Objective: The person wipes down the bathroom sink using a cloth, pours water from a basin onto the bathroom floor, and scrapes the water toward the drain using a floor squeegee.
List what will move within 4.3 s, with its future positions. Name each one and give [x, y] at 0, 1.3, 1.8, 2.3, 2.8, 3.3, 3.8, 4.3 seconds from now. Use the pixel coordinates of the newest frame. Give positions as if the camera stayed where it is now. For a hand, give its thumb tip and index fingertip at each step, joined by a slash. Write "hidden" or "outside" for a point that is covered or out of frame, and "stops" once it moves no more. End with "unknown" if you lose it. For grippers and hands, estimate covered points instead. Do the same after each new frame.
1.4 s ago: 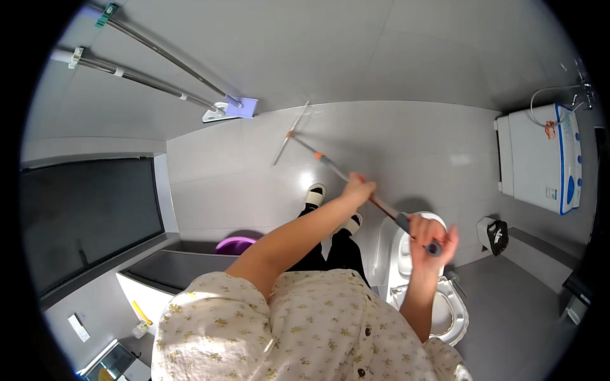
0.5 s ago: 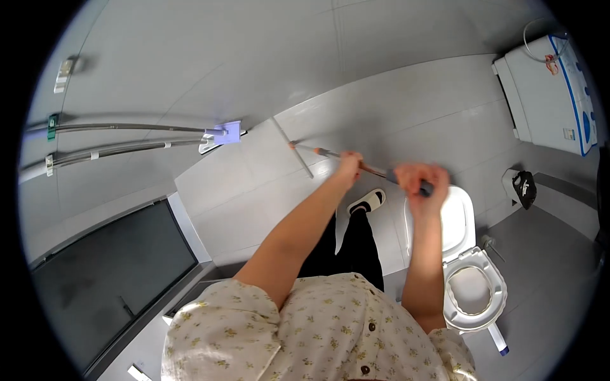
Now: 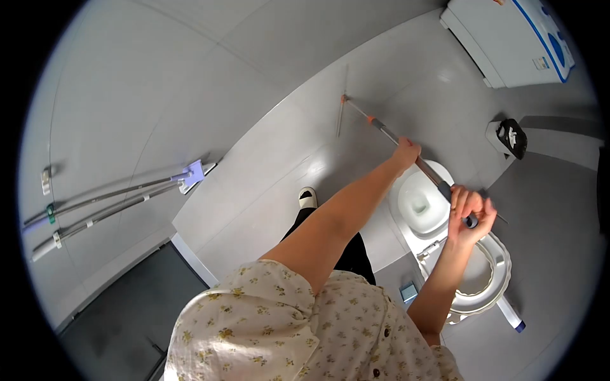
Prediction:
gray and orange floor squeegee: [387, 132] [452, 163] [389, 56] [424, 73] [457, 67] [450, 18] [505, 68] [526, 74]
left hand: [418, 149]/[411, 145] [457, 192]/[451, 186] [396, 93]/[392, 89] [432, 122]/[428, 118] [458, 119]/[455, 114] [437, 44]/[435, 41] [493, 104]/[488, 99] [510, 99]/[508, 96]
right hand: [489, 200]/[469, 216] [511, 263]/[490, 274] [456, 115]/[439, 125] [497, 142]/[480, 152] [526, 123]/[505, 134] [483, 39]/[477, 43] [557, 114]/[546, 118] [560, 120]/[551, 119]

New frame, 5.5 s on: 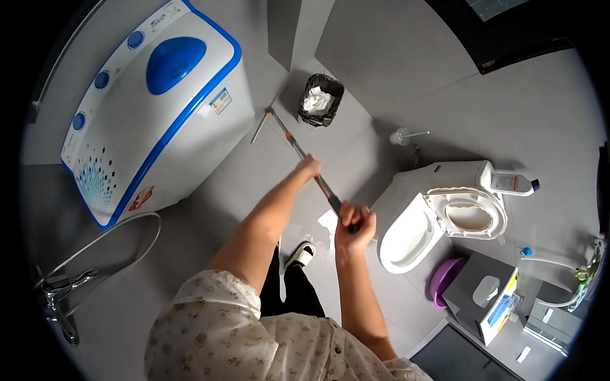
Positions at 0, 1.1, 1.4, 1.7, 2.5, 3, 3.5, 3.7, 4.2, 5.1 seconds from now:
gray and orange floor squeegee: [297, 149] [380, 185] [353, 157] [325, 141] [362, 170] [377, 293] [378, 333] [379, 318] [356, 298] [330, 243]
small trash bin with black liner: [320, 100] [322, 102] [309, 91] [289, 76] [277, 75] stops
left hand: [315, 162]/[313, 161] [380, 192]/[380, 191] [356, 172]/[357, 171] [331, 158]/[330, 157] [359, 184]/[357, 183] [374, 308]/[370, 307] [369, 341]/[367, 335] [354, 335]/[357, 328] [315, 308]/[323, 301] [303, 213]/[309, 221]
right hand: [368, 210]/[360, 224] [434, 263]/[427, 273] [413, 232]/[406, 246] [385, 213]/[380, 227] [414, 241]/[399, 250] [380, 305]/[370, 309] [367, 320]/[365, 319] [361, 309]/[360, 306] [334, 283]/[332, 283] [312, 229]/[307, 227]

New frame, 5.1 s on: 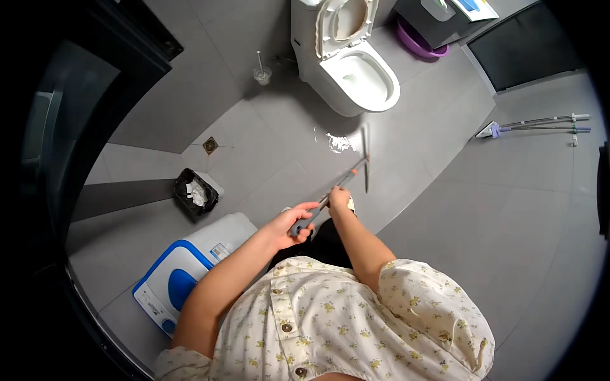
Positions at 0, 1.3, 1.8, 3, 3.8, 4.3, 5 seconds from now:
gray and orange floor squeegee: [345, 180] [310, 158] [300, 152] [263, 122] [218, 178] [268, 192] [273, 190]
left hand: [308, 215]/[318, 206] [251, 204]/[263, 193] [236, 179]/[243, 172] [233, 179]/[233, 171] [210, 251]/[206, 243] [235, 269]/[238, 258] [215, 234]/[228, 223]
right hand: [334, 187]/[332, 189] [295, 170]/[293, 172] [283, 161]/[287, 164] [257, 140]/[262, 139] [219, 197]/[226, 192] [268, 204]/[274, 201] [263, 195]/[264, 202]

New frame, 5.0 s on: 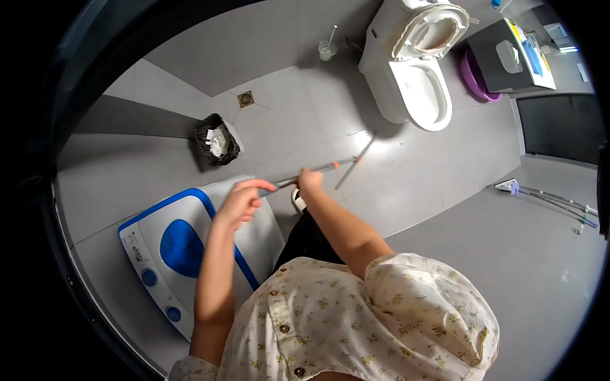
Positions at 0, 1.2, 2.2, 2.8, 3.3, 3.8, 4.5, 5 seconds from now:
gray and orange floor squeegee: [323, 170] [350, 148] [334, 154] [304, 124] [334, 126] [333, 115] [262, 139] [252, 111]
left hand: [255, 197]/[272, 189] [378, 174]/[368, 168] [374, 178]/[366, 179] [349, 175]/[338, 178] [367, 168]/[349, 176] [323, 167]/[324, 148] [258, 209]/[257, 186] [269, 196]/[261, 187]
right hand: [302, 170]/[300, 176] [359, 162]/[365, 167] [368, 182]/[368, 189] [321, 146]/[323, 152] [353, 157]/[353, 164] [319, 135]/[315, 145] [260, 163]/[258, 172] [251, 128]/[253, 133]

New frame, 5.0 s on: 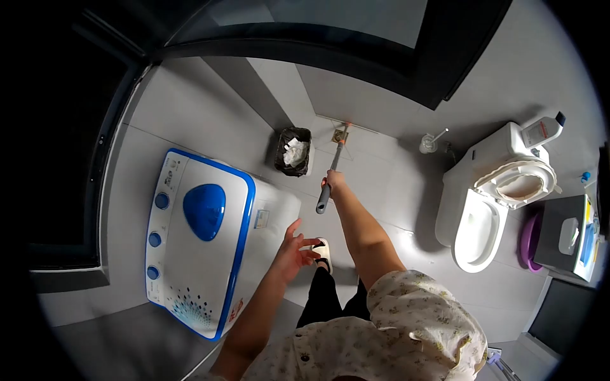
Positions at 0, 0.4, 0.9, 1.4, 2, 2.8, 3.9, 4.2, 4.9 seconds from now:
gray and orange floor squeegee: [337, 156] [341, 177] [370, 199] [369, 224] [364, 194] [395, 198] [379, 201] [391, 226] [485, 350]
left hand: [301, 232]/[300, 221] [305, 232]/[310, 224] [339, 251]/[342, 245] [373, 264]/[371, 255] [406, 237]/[395, 224] [423, 264]/[418, 251] [380, 258]/[382, 255] [389, 281]/[405, 267] [484, 357]/[491, 357]
right hand: [327, 169]/[325, 173] [333, 204]/[332, 209] [368, 235]/[366, 236] [381, 236]/[382, 243] [367, 205]/[363, 211] [394, 225]/[390, 229] [381, 239]/[379, 240] [389, 256]/[388, 255] [488, 341]/[481, 339]

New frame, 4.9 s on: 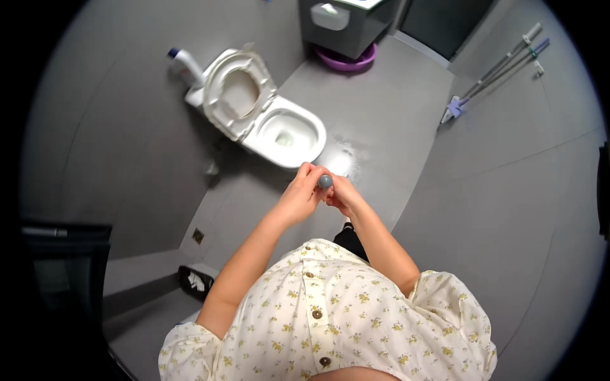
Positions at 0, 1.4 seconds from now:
gray and orange floor squeegee: [325, 184] outside
left hand: [324, 191]/[330, 178] outside
right hand: [325, 174]/[318, 184] [435, 8]/[434, 8]

